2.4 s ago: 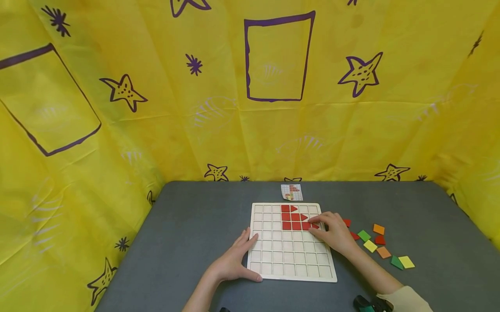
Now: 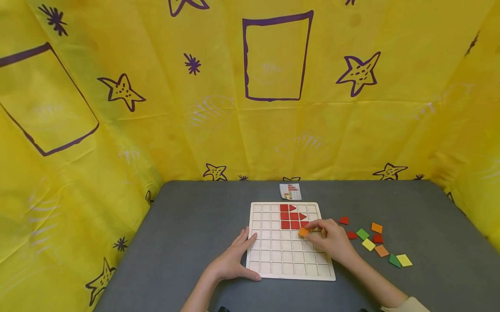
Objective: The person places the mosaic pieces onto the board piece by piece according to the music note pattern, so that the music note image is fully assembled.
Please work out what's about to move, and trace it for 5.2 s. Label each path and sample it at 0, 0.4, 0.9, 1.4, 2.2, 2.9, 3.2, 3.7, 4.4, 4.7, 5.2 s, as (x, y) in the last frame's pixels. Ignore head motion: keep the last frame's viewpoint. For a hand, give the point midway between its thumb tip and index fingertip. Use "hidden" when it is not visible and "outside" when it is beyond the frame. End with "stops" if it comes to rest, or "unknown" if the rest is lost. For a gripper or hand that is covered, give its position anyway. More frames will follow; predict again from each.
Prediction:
orange square tile: (304, 232) (289, 235) stops
green square tile: (362, 234) (362, 234) (362, 234) (362, 234) (362, 234) (354, 229) (328, 233) (298, 242) (287, 244) stops
right hand: (304, 235) (290, 238) (286, 240) (306, 235) (358, 237) (353, 233) (328, 235) (297, 246) (286, 249) (286, 249) (291, 247)

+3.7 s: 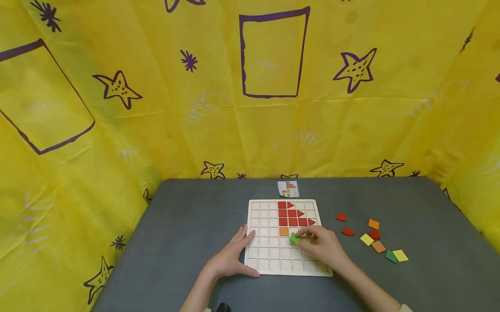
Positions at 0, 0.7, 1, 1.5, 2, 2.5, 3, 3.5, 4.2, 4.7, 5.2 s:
green square tile: (295, 238) (285, 241) stops
orange square tile: (373, 224) (373, 224) (373, 224) (373, 224) (373, 224) (373, 224) (374, 224) (372, 223) (317, 235) (291, 251) (285, 253)
right hand: (295, 243) (284, 246) (284, 246) (289, 244) (294, 241) (358, 222) (371, 224) (368, 223) (313, 239) (286, 255) (282, 258)

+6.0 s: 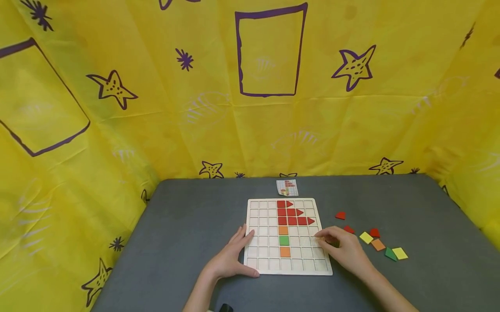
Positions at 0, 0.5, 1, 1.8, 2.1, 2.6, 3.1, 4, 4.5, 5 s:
red quarter-circle tile: (349, 230) (347, 230) (347, 230) (309, 249) (290, 261) (285, 263) stops
right hand: (315, 242) (345, 234) (345, 233) (304, 252) (286, 266) (281, 268) (286, 263) (331, 247) (359, 242) (367, 242)

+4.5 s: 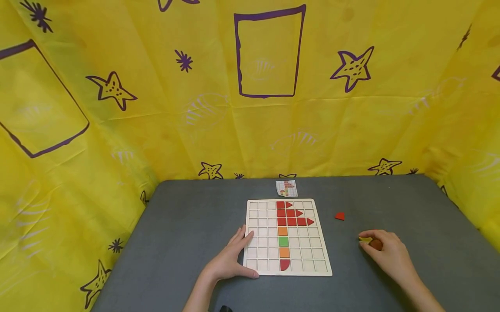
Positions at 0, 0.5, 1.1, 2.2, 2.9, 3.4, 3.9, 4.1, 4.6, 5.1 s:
yellow square tile: (365, 239) (365, 237) (349, 240) (283, 254) (274, 252) stops
right hand: (358, 242) (366, 242) (349, 243) (284, 259) (275, 257) (290, 250) (315, 248) (335, 246) (380, 248) (402, 253)

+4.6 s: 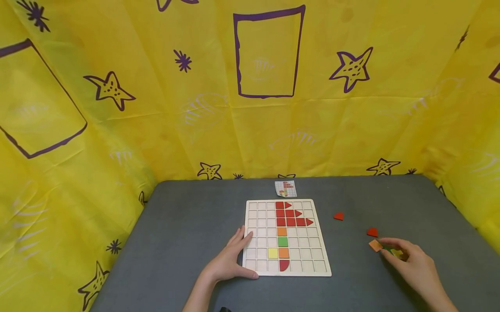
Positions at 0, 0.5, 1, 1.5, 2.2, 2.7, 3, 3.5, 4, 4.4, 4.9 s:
yellow square tile: (396, 252) (397, 253) (397, 253) (390, 246) (330, 245) (293, 255) (277, 263) (273, 264) stops
right hand: (379, 248) (400, 253) (397, 253) (390, 248) (331, 249) (292, 260) (277, 267) (274, 270) (281, 266) (312, 256) (350, 250)

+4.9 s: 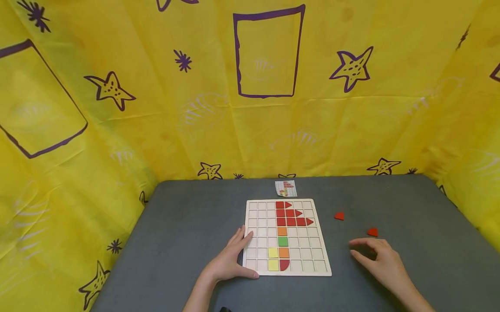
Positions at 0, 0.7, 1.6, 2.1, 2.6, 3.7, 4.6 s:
pale orange square tile: (376, 245) (376, 245) (334, 244) (303, 249) (275, 254) (262, 253) (262, 253)
right hand: (350, 250) (377, 249) (335, 248) (302, 253) (274, 259) (295, 252) (368, 259)

